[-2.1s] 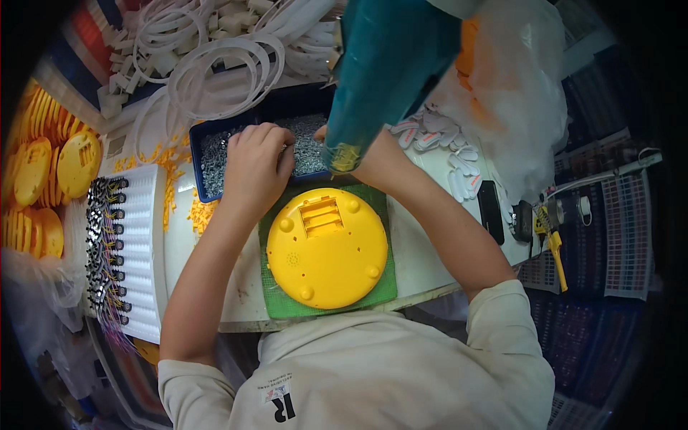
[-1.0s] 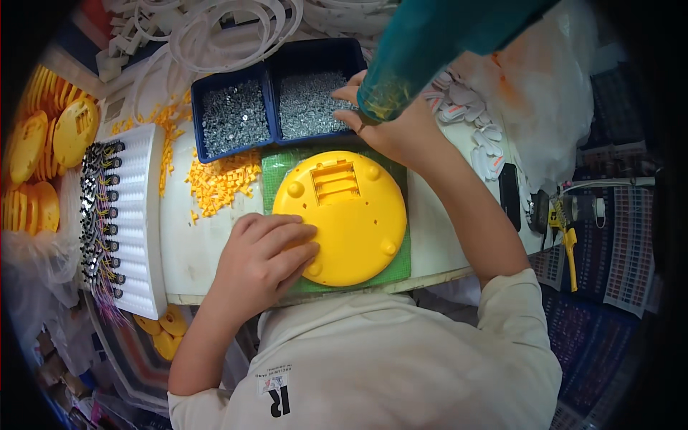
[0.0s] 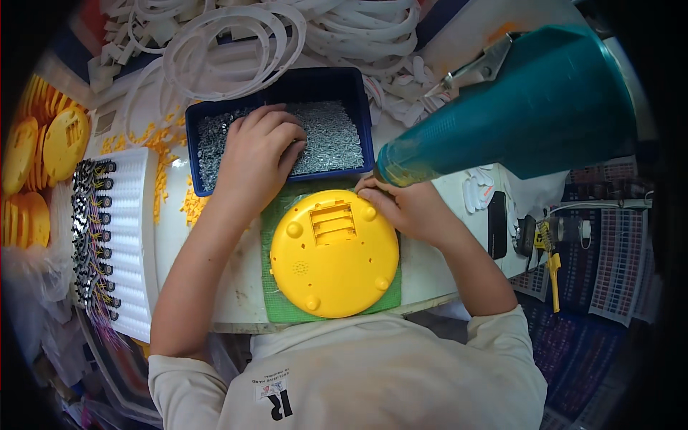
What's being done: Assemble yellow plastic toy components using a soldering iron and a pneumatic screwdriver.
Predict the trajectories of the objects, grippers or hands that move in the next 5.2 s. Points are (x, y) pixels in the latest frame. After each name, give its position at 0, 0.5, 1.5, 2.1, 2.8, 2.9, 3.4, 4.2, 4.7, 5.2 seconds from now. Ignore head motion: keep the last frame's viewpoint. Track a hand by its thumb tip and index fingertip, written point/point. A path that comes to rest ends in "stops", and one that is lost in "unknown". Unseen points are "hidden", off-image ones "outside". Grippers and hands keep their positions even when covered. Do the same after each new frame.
left hand: (299, 146)/(296, 138) (293, 208)/(292, 200) (294, 144)/(290, 136) (250, 248)/(251, 241) (274, 285)/(272, 263) (276, 285)/(272, 259) (309, 144)/(306, 136) (280, 200)/(276, 195) (315, 316)/(314, 312) (317, 298)/(317, 279)
right hand: (368, 196)/(363, 188) (355, 159)/(350, 148) (380, 165)/(379, 148) (397, 239)/(398, 234) (342, 127)/(339, 119) (336, 124)/(332, 118) (388, 175)/(383, 166) (372, 295)/(380, 291) (397, 284)/(396, 277) (552, 203)/(443, 69)

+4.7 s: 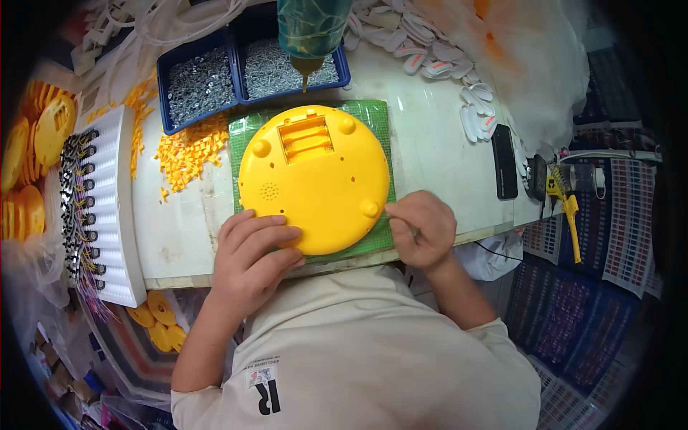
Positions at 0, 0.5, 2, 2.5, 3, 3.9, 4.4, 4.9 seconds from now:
teal pneumatic screwdriver: (313, 19) (313, 19) (491, 173) (398, 215) (413, 98) (415, 65) (353, 68) (469, 67)
left hand: (298, 261)/(294, 254) (295, 234)/(289, 206) (307, 162)/(280, 117) (314, 161)/(286, 116) (287, 189)/(249, 146) (290, 174)/(256, 127) (299, 152)/(273, 111) (315, 146)/(299, 113)
right hand: (392, 216)/(389, 206) outside (569, 208)/(326, 90) (352, 240)/(244, 209) (468, 94)/(202, 76) (413, 36)/(217, 52) (348, 37)/(236, 74) (519, 56)/(355, 1)

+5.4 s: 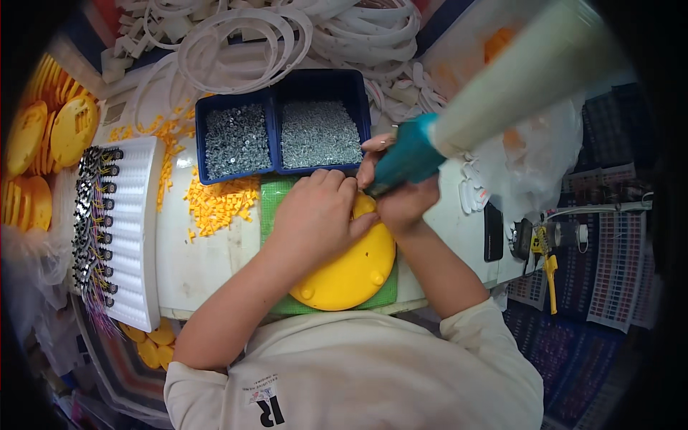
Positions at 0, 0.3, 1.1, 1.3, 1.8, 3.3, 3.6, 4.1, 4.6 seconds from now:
teal pneumatic screwdriver: (409, 157) (452, 154) (460, 160) (499, 223) (467, 221) (455, 281) (464, 291) (397, 343) (438, 270)
left hand: (369, 218)/(349, 190) (368, 218)/(347, 191) (367, 216)/(347, 187) (375, 234)/(370, 203) (389, 258)/(384, 232) (360, 283)/(365, 249) (312, 302)/(326, 256) (314, 295)/(326, 259) (312, 303)/(310, 276)
right hand: (443, 161)/(373, 135) (501, 179)/(392, 120) (511, 190)/(404, 128) (538, 249)/(458, 179) (501, 240)/(431, 201) (480, 312)/(398, 274) (495, 343)/(379, 284) (359, 367)/(309, 321) (456, 319)/(334, 269)

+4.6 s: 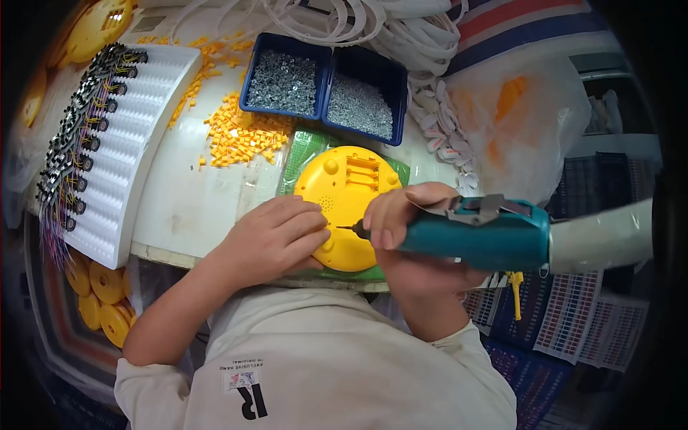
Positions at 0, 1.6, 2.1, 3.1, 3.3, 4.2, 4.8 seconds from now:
round yellow toy base with Bounce Duck label: (349, 209) (353, 208) (346, 202) (343, 201) (338, 205) (353, 224) (357, 225)
teal pneumatic screwdriver: (468, 233) (494, 75) stops
left hand: (317, 265)/(325, 233) (367, 235)/(358, 170) (357, 234)/(342, 161) (360, 230)/(339, 161) (354, 232)/(330, 160) (365, 260)/(355, 193) (368, 258)/(357, 189)
right hand: (502, 257)/(418, 196) (411, 245)/(406, 176) (394, 243)/(401, 175) (396, 238)/(403, 172) (387, 239)/(401, 174) (460, 230)/(473, 225) (460, 223)/(469, 224)

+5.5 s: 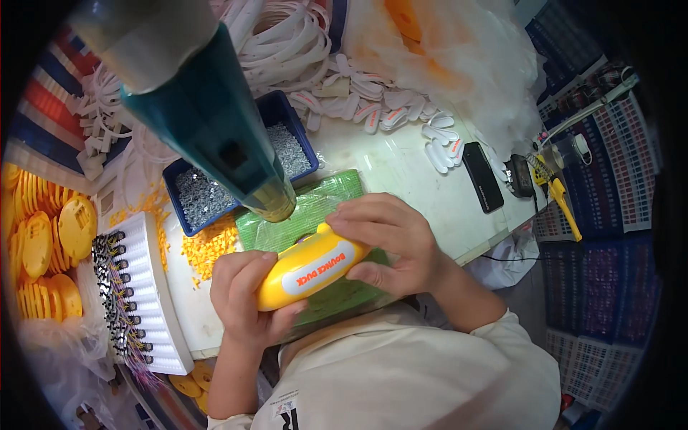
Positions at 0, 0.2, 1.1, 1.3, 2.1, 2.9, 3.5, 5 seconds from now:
round yellow toy base with Bounce Duck label: (313, 269) (315, 266) (317, 259) (321, 267) (341, 297) (322, 258) (321, 257) (262, 402)
left hand: (314, 299)/(270, 258) (296, 306)/(259, 257) (290, 307)/(257, 268) (299, 319)/(257, 277) (311, 347)/(306, 336) (249, 238)/(258, 236) (297, 328)/(303, 319) (210, 389)/(218, 391)
right hand: (349, 283)/(336, 226) (342, 283)/(326, 223) (330, 293)/(318, 244) (338, 312)/(324, 249) (373, 302)/(329, 262) (294, 211)/(296, 217) (366, 305)/(356, 305) (473, 171)/(470, 175)

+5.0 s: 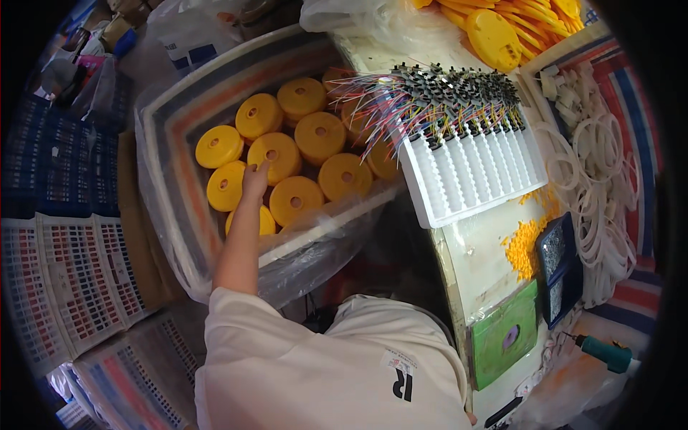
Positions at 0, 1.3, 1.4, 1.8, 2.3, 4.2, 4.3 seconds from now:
yellow round plastic half shell: (493, 40) (493, 40) (493, 40) (493, 40) (470, 31) (515, 336) (512, 336)
left hand: (262, 158)/(253, 164) (318, 299)/(331, 296) outside (511, 355)/(531, 350) (448, 24)/(445, 16) (545, 91)/(554, 91) (549, 100)/(557, 99)
right hand: (496, 403)/(486, 400) (466, 415)/(468, 398) (458, 416)/(463, 398) (469, 398)/(471, 381) (448, 421)/(446, 408) (504, 354)/(511, 348) (501, 358)/(509, 352)

